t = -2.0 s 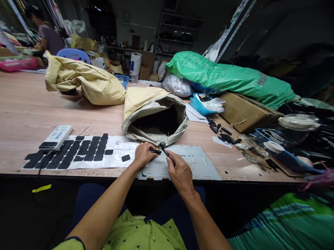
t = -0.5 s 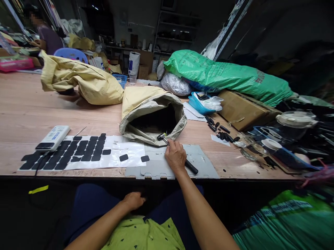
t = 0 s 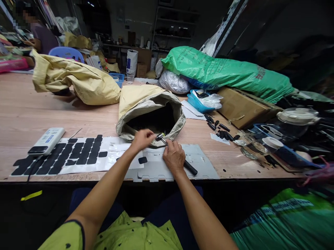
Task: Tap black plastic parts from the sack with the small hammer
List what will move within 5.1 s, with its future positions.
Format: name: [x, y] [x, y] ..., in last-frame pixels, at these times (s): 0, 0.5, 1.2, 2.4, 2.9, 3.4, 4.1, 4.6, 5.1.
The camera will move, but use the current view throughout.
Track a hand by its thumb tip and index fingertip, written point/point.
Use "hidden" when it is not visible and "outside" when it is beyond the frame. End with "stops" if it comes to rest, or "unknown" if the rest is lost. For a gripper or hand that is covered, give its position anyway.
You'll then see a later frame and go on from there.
small hammer with black handle: [176, 154] [175, 153] [176, 154] [168, 156] [175, 155] [175, 155] [176, 156] stops
left hand: [155, 135]/[155, 136] [141, 125]/[137, 124] [153, 154]/[153, 151] [154, 155]/[154, 151] [153, 155]/[153, 152] [156, 163]/[156, 159] [145, 204]/[145, 194] [172, 140]/[171, 144] [167, 132]/[165, 129]
right hand: [168, 147]/[166, 141] [168, 147]/[166, 141] [168, 146]/[166, 140] [167, 156]/[164, 147] [168, 148]/[166, 142] stops

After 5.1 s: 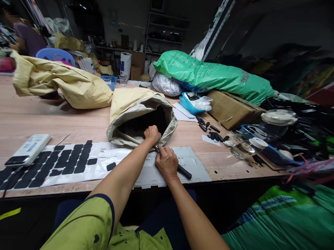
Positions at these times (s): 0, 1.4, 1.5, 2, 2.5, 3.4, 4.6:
small hammer with black handle: [170, 161] [161, 164] [159, 165] [156, 164] [169, 160] stops
left hand: [159, 135]/[158, 133] [144, 160]/[145, 156] [144, 160]/[145, 156] [145, 160]/[146, 157] [144, 161]/[145, 157] [138, 216]/[138, 210] [140, 130]/[139, 125]
right hand: [161, 153]/[158, 147] [160, 165]/[157, 156] [159, 165]/[156, 157] [155, 164]/[152, 157] [161, 153]/[160, 148] stops

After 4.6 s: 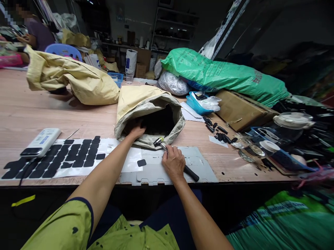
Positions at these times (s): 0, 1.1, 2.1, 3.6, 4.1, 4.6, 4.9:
small hammer with black handle: [175, 159] [175, 158] [172, 166] [179, 164] stops
black plastic part: hidden [151, 157] [154, 157] [160, 202] hidden hidden hidden
left hand: [146, 128]/[145, 123] [151, 160]/[152, 157] [153, 159]/[154, 156] [158, 205]/[162, 200] [148, 221]/[152, 208] [144, 139]/[144, 141] [149, 133]/[144, 134]
right hand: [167, 152]/[166, 147] [166, 152]/[166, 147] [171, 168]/[168, 158] [170, 155]/[169, 149] stops

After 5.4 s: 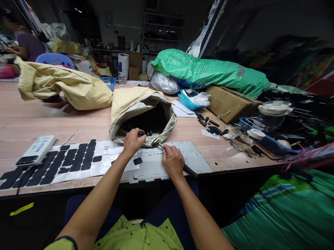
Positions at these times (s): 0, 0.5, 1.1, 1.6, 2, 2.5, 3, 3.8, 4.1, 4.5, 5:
small hammer with black handle: [174, 158] [174, 159] [169, 155] [166, 160] [164, 157] [171, 156] [171, 156] [171, 156] [171, 156] [171, 156] [165, 161]
black plastic part: [141, 133] [148, 153] [150, 153] [149, 154] [149, 154] [150, 156] hidden hidden hidden hidden hidden
black plastic part: hidden hidden hidden hidden hidden hidden hidden hidden [142, 134] [149, 157] [149, 156]
left hand: [144, 138]/[144, 137] [149, 156]/[149, 155] [150, 155]/[151, 153] [150, 156]/[151, 153] [149, 156]/[151, 154] [150, 158]/[151, 155] [145, 202]/[148, 200] [142, 135]/[138, 136] [143, 139]/[142, 139] [148, 159]/[147, 157] [148, 158]/[147, 156]
right hand: [165, 151]/[164, 146] [165, 152]/[164, 146] [167, 154]/[165, 147] [164, 161]/[161, 153] [163, 157]/[160, 150] [163, 149]/[161, 143] [162, 149]/[161, 143] [162, 149]/[161, 143] [162, 149]/[161, 143] [162, 149]/[161, 143] [164, 161]/[161, 153]

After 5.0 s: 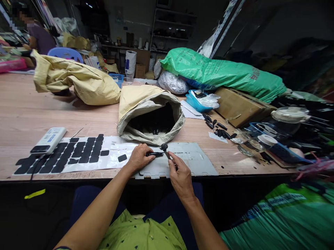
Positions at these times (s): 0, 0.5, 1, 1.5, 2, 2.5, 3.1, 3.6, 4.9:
small hammer with black handle: [172, 160] [168, 160] [174, 147] [177, 153] stops
black plastic part: [155, 154] [154, 154] [155, 155] [155, 156] [149, 197] hidden hidden hidden hidden
left hand: [154, 156]/[153, 154] [154, 156]/[153, 154] [154, 157]/[153, 154] [154, 158]/[153, 156] [149, 202]/[149, 198] [153, 213]/[153, 203] [142, 139]/[141, 143] unknown
right hand: [171, 160]/[168, 151] [168, 161]/[164, 152] [172, 145]/[169, 139] [169, 145]/[168, 140] [169, 146]/[169, 139] [168, 146]/[169, 139] [169, 146]/[169, 139] [168, 146]/[168, 140] [171, 145]/[169, 138]

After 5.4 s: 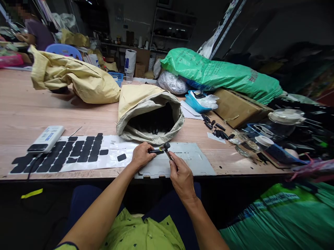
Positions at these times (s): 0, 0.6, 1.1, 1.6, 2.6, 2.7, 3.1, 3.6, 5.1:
small hammer with black handle: [173, 159] [164, 161] [178, 154] [179, 156] [179, 155] [178, 156] [179, 156] [179, 154] [170, 161]
black plastic part: hidden hidden hidden hidden hidden hidden hidden [154, 144] [154, 153]
left hand: [154, 154]/[154, 151] [154, 154]/[154, 153] [153, 155]/[154, 151] [156, 155]/[156, 156] [156, 136]/[154, 139] [145, 126]/[143, 129] [141, 129]/[135, 128] [150, 146]/[149, 145] [155, 155]/[155, 152]
right hand: [172, 161]/[168, 151] [166, 162]/[161, 152] [173, 147]/[171, 141] [171, 148]/[170, 142] [171, 148]/[170, 142] [171, 149]/[170, 142] [171, 148]/[170, 142] [171, 148]/[170, 142] [169, 162]/[165, 154]

